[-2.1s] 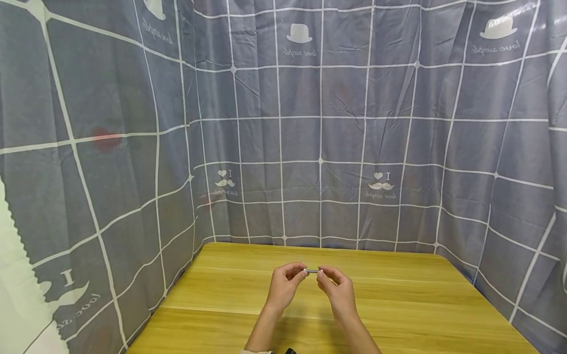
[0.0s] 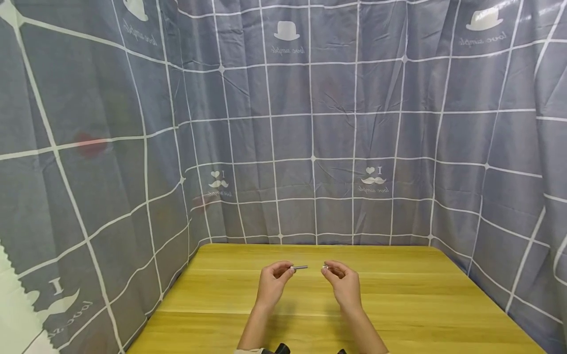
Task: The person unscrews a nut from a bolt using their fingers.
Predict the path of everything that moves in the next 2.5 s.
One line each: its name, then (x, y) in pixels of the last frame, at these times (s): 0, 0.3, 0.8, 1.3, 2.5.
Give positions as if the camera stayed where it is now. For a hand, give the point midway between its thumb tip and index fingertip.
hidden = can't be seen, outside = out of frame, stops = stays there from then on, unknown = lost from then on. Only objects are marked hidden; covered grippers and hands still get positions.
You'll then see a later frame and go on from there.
silver metal bolt: (299, 267) (288, 272) (274, 284) (271, 294) (273, 294)
small silver nut: (325, 267) (337, 271) (360, 281) (369, 291) (374, 296)
left hand: (291, 269) (280, 274) (266, 286) (264, 294) (264, 293)
right hand: (320, 267) (332, 271) (355, 280) (365, 292) (370, 300)

